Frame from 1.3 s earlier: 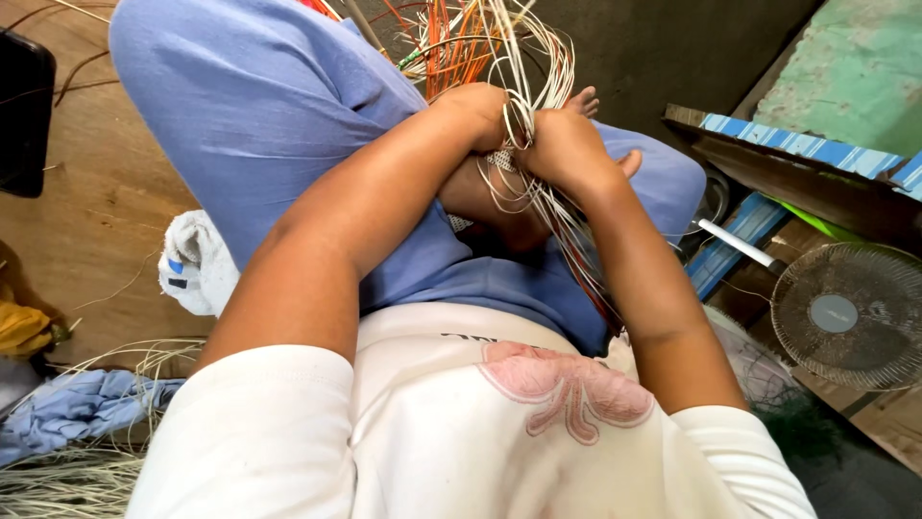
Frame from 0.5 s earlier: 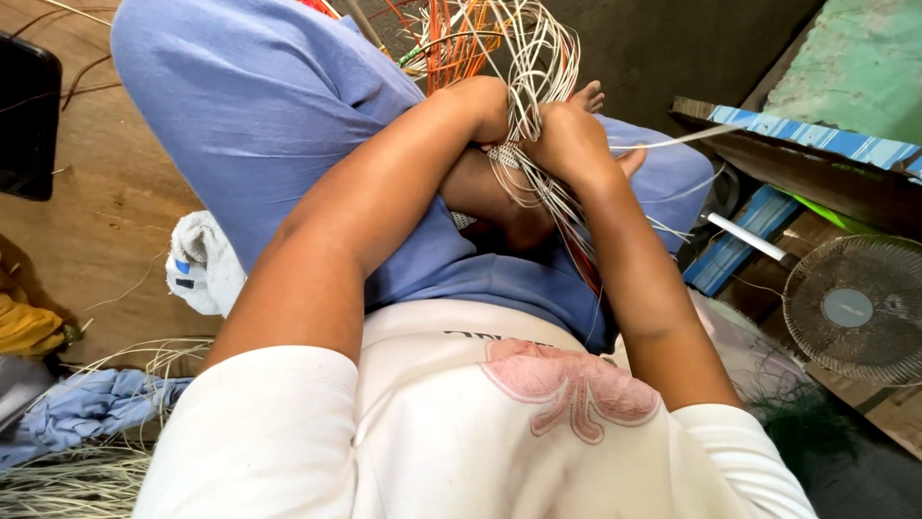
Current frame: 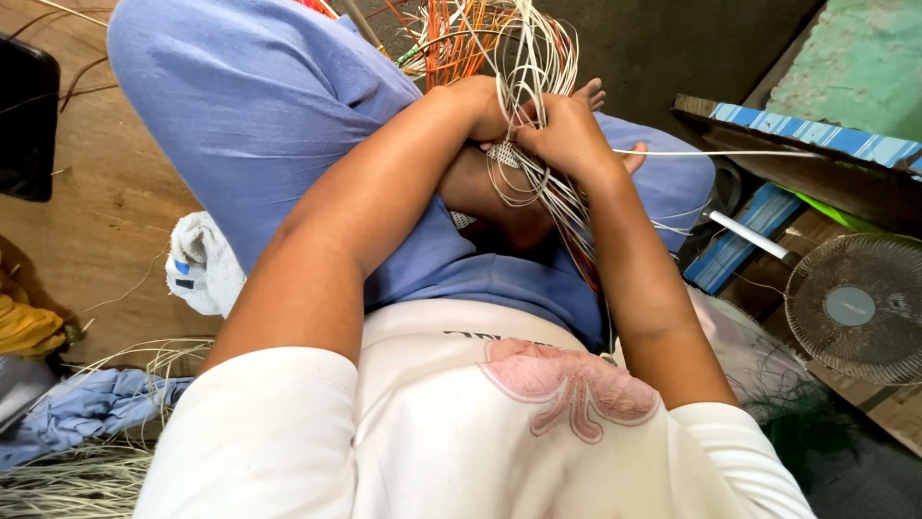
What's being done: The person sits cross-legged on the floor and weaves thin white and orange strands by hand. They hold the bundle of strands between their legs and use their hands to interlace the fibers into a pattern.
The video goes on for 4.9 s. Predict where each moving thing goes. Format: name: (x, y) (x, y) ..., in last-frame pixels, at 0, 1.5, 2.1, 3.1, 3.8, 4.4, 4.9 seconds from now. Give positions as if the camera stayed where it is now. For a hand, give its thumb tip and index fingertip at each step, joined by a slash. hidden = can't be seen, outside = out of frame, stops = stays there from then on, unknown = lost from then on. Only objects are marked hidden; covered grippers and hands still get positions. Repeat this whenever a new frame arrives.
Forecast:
bundle of white and orange weaving strands: (521, 123) (521, 128) (520, 134) (520, 137) (528, 141) (536, 141) (538, 144)
left hand: (513, 143)/(501, 143) (491, 137)/(494, 135) (507, 132)/(492, 131) (518, 136)/(496, 134) (504, 128)/(509, 126) (508, 132)/(511, 132) (514, 153)/(504, 133)
right hand: (519, 130)/(520, 130) (530, 120)/(544, 133) (511, 139)/(513, 131) (521, 152)/(530, 159) (531, 124)/(540, 115) (537, 132)/(555, 127) (542, 92)/(544, 103)

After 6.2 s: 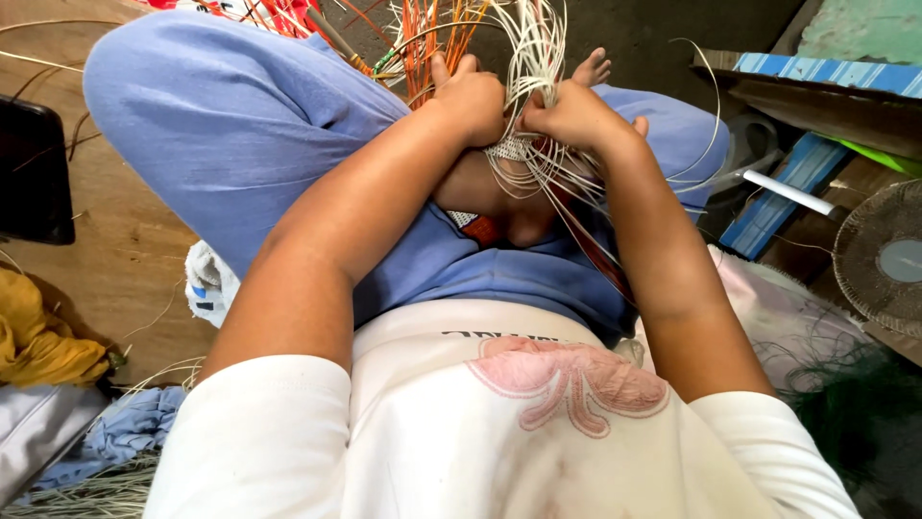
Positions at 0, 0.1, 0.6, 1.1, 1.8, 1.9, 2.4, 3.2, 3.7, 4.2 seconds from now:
left hand: (497, 117)/(493, 121) (494, 119)/(488, 123) (501, 117)/(500, 113) (504, 121)/(511, 112) (502, 131)/(492, 131) (494, 130)/(493, 133) (506, 131)/(492, 132) (519, 140)/(504, 118) (501, 132)/(495, 140) (512, 127)/(510, 125)
right hand: (524, 120)/(534, 117) (523, 102)/(541, 87) (519, 106)/(528, 94) (535, 124)/(535, 103) (512, 144)/(526, 110) (516, 145)/(537, 124) (538, 79)/(554, 84) (507, 157)/(521, 136) (522, 138)/(531, 137) (524, 125)/(554, 112)

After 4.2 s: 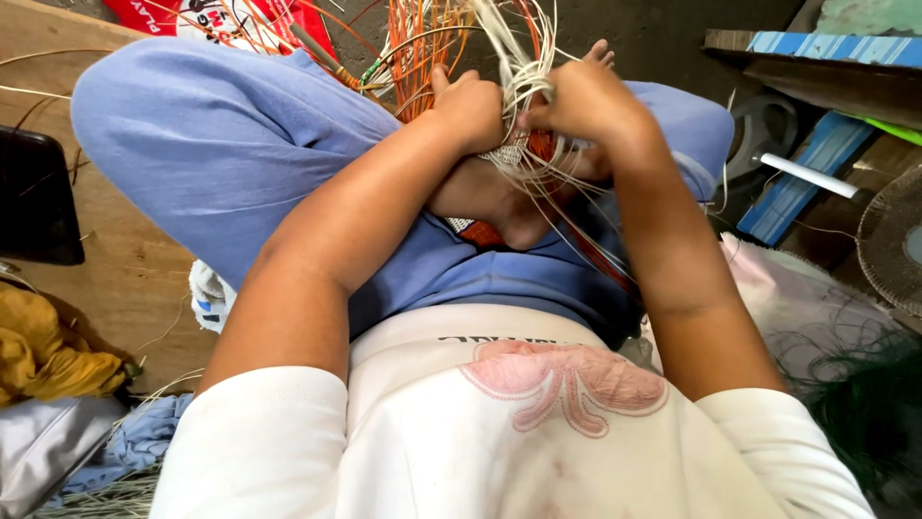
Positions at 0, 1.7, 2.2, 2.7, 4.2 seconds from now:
bundle of white and orange weaving strands: (521, 123) (516, 124) (520, 134) (502, 154) (487, 136)
right hand: (520, 122)/(551, 107) (562, 150)/(480, 164) (605, 170)/(510, 175) (726, 142)/(675, 140) (281, 302)/(271, 300)

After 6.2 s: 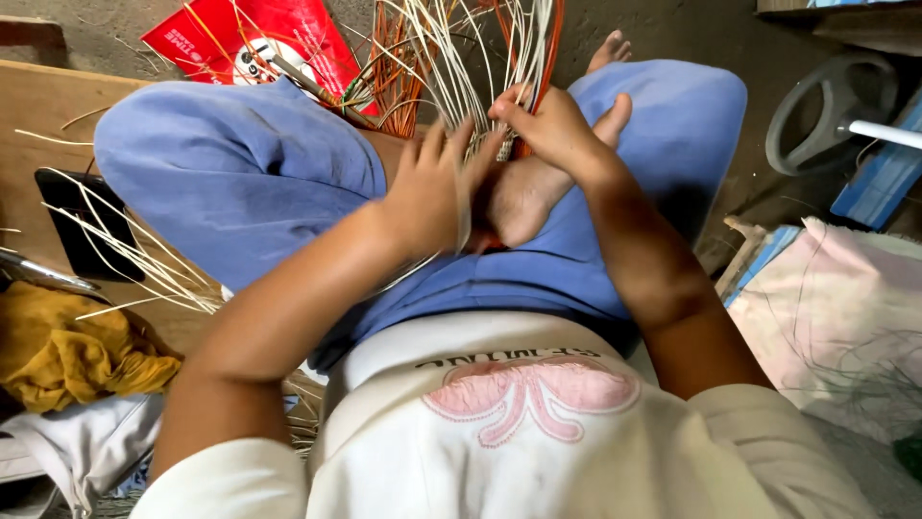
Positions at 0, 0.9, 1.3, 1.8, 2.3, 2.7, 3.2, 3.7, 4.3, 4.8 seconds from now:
bundle of white and orange weaving strands: (487, 130) (464, 148) (483, 135) (502, 129) (512, 133) (510, 132) (512, 133) (515, 134) (510, 136) (518, 137)
left hand: (480, 224)/(503, 127) (144, 366)/(154, 351) (473, 123)/(439, 94) (504, 149)/(493, 128) (504, 146)/(499, 131) (512, 137)/(504, 130) (503, 135)/(503, 135) (520, 129)/(503, 122) (510, 125)/(504, 124) (512, 130)/(505, 129)
right hand: (508, 101)/(504, 111) (472, 138)/(491, 132) (499, 118)/(504, 115) (508, 127)/(515, 115) (509, 102)/(527, 88) (510, 129)/(534, 125) (516, 143)/(530, 127) (517, 137)/(546, 126) (511, 129)/(520, 120) (525, 147)/(528, 139)

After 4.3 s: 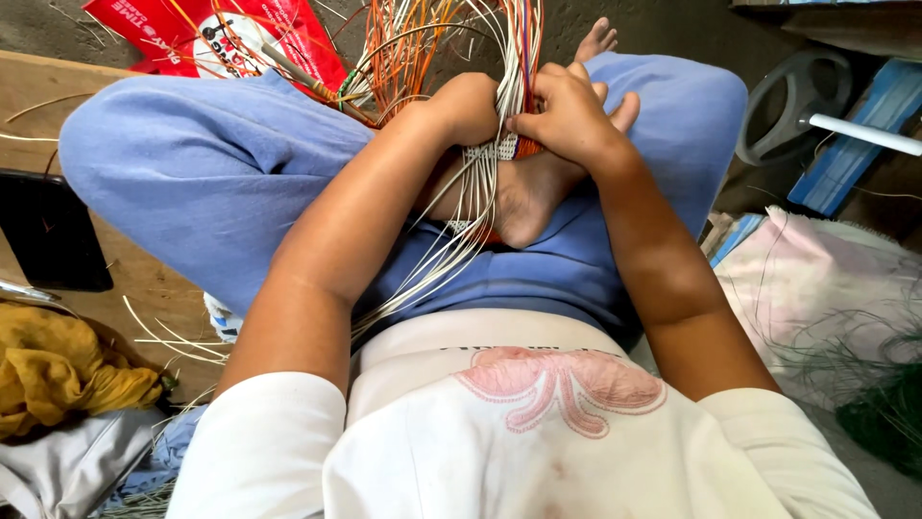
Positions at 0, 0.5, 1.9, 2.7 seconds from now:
right hand: (507, 128)/(516, 117) (520, 146)/(524, 137) (527, 142)/(530, 114) (517, 145)/(523, 141)

